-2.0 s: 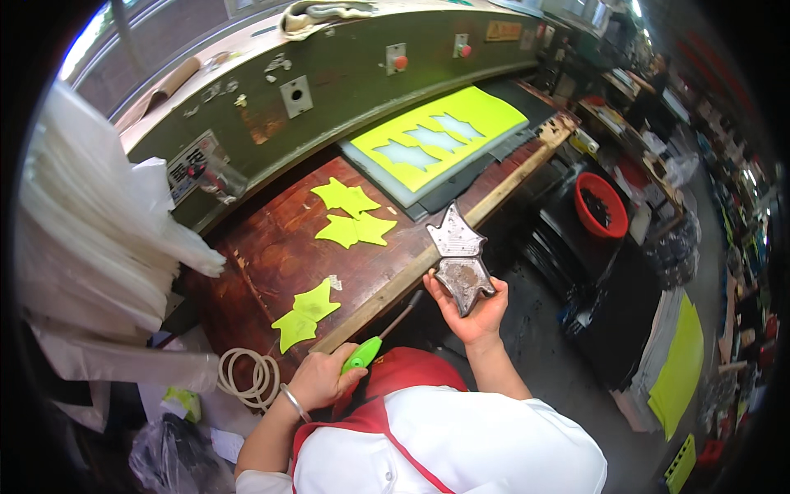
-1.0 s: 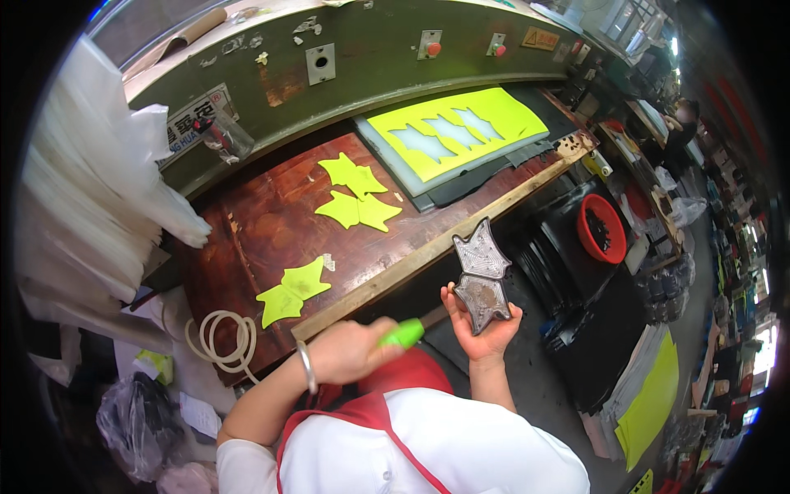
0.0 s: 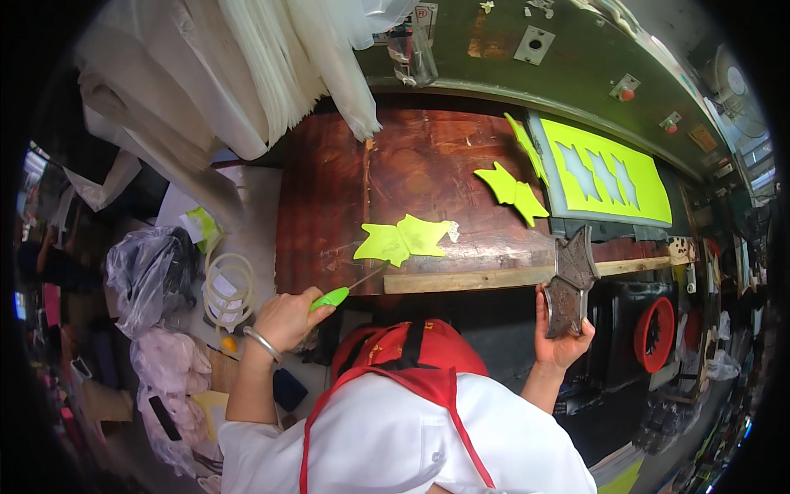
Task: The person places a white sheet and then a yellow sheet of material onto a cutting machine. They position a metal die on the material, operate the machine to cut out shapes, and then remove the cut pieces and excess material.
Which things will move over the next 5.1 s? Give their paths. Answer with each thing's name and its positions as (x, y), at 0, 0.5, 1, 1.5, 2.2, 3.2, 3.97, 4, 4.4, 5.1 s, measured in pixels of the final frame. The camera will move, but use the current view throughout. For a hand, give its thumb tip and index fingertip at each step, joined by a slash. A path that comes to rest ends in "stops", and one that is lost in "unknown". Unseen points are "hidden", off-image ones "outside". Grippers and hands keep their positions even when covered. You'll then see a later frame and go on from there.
star-shaped metal cutting die: (570, 282) (582, 254) (597, 191) (605, 196) (599, 189) stops
green air blow gun with hose: (331, 299) (374, 255) (373, 241) (192, 329) hidden (207, 319) stops
patterned wiping cloth: (600, 2) (600, 2) (600, 2) (600, 2) (600, 2) outside (575, 222) (574, 229) (539, 256) (368, 250)
left hand: (328, 306)/(316, 301) (388, 270)/(373, 244) (401, 251)/(381, 218) (184, 353)/(195, 317) (165, 336)/(169, 326) (434, 132)/(470, 126) (457, 188)/(476, 183) (456, 190)/(476, 186) (501, 233)/(481, 181) (409, 262)/(418, 210)
right hand: (586, 321)/(567, 283) (590, 282)/(588, 258) (590, 206)/(610, 197) (595, 212)/(615, 211) (561, 221)/(577, 206) (602, 4)/outside (603, 200)/(603, 188) (599, 207)/(600, 195) (564, 236)/(565, 219) (465, 256)/(444, 232)

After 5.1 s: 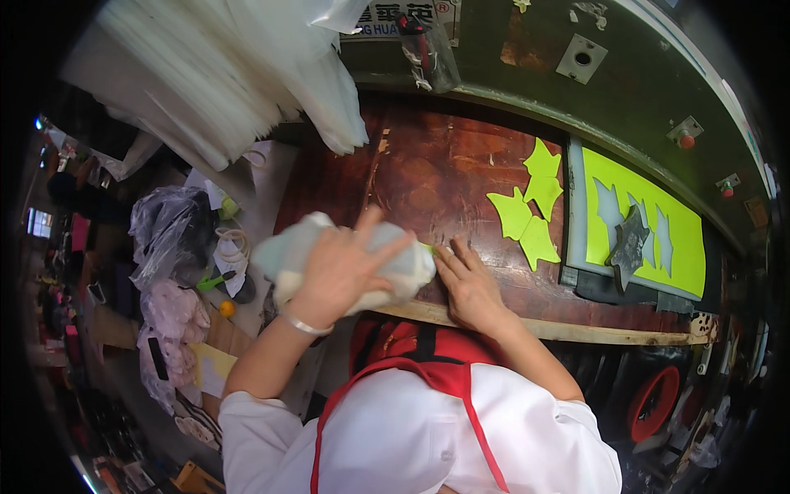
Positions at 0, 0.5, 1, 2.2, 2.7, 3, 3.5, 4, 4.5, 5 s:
patterned wiping cloth: (346, 262) (322, 247) (298, 251) (463, 176) (524, 142) (542, 169) (535, 177) (521, 214) (521, 166) (514, 144)
yellow star-shaped cutout: (405, 260) (405, 260) (405, 260) (405, 260) (405, 260) (405, 260) (405, 260) (405, 260) (405, 260) (376, 266)
left hand: (386, 282)/(403, 233) (371, 262)/(381, 221) (343, 261)/(351, 230) (459, 214)/(473, 193) (537, 158)/(541, 143) (530, 232)/(539, 222) (519, 238)/(512, 230) (535, 270)/(546, 246) (504, 182)/(508, 159) (526, 152)/(522, 132)
right hand: (456, 284)/(440, 255) (447, 286)/(435, 261) (449, 290)/(435, 263) (524, 292)/(531, 265) (525, 288)/(533, 264) (522, 291)/(531, 264) (526, 291)/(533, 263) (549, 297)/(559, 262) (539, 292)/(546, 260) (529, 289)/(538, 262)

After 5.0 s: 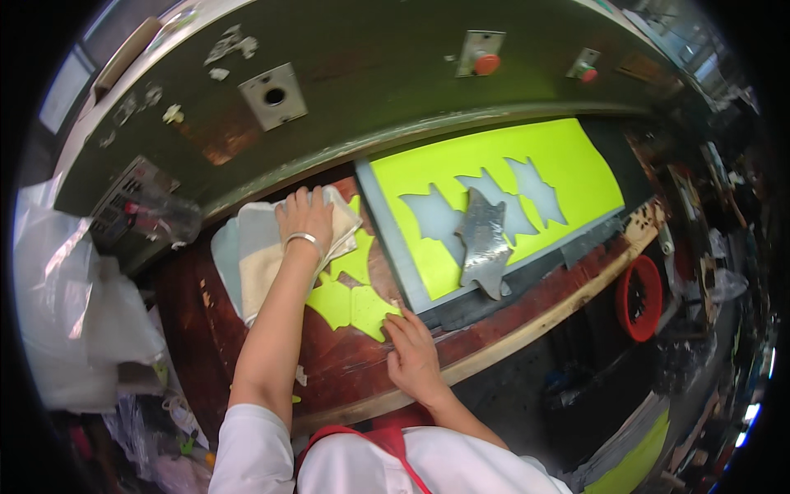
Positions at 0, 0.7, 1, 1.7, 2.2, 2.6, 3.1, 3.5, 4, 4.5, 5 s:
patterned wiping cloth: (279, 249) (229, 350) (189, 380) outside (237, 488) stops
yellow star-shaped cutout: (262, 402) (248, 415) (243, 422) (243, 422) (242, 415) (253, 424) (236, 426) (197, 444) (375, 409) (592, 406) (670, 336)
yellow star-shaped cutout: (351, 306) (351, 306) (351, 306) (364, 296) (346, 285) (357, 240) (344, 240) (315, 276) (380, 419) (590, 411) (668, 338)
yellow star-shaped cutout: (353, 247) (353, 247) (353, 247) (353, 247) (353, 247) (353, 247) (331, 229) (300, 272) (385, 415) (602, 403) (673, 332)
left hand: (329, 210)/(317, 189) (261, 335)/(253, 314) (138, 404)/(128, 391) outside (252, 422)/(232, 409) (259, 416)/(228, 399) (225, 417)/(228, 416) (184, 428)/(187, 417) (350, 387)/(368, 363) (481, 387)/(484, 377) (515, 418)/(516, 410)
right hand: (397, 349)/(389, 322) (412, 340)/(404, 323) (398, 336)/(398, 314) (397, 317)/(399, 283) (377, 321)/(390, 286) (359, 275)/(384, 240) (349, 251)/(369, 233) (326, 286)/(350, 243) (393, 424)/(394, 400) (586, 423)/(598, 400) (514, 397)/(507, 389)

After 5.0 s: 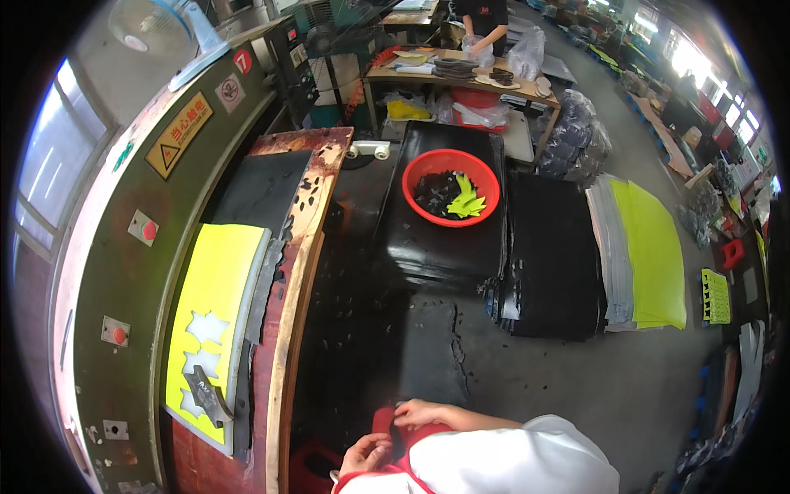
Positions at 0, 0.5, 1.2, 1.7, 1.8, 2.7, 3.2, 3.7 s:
star-shaped metal cutting die: (207, 395) (207, 395) (216, 393) (220, 378) (221, 379) (228, 293) (223, 291) (208, 308)
left hand: (382, 446)/(384, 436) (340, 417)/(339, 403) (231, 461)/(224, 458) (228, 449)/(219, 447) (216, 437)/(207, 435) (213, 418)/(209, 414) (273, 391)/(268, 387) (257, 347)/(252, 344)
right hand: (395, 416)/(393, 411) (335, 293)/(332, 292) (242, 434)/(214, 423) (250, 397)/(216, 380) (247, 401)/(211, 376) (238, 305)/(218, 285) (228, 303)/(210, 272) (271, 158)/(270, 159)

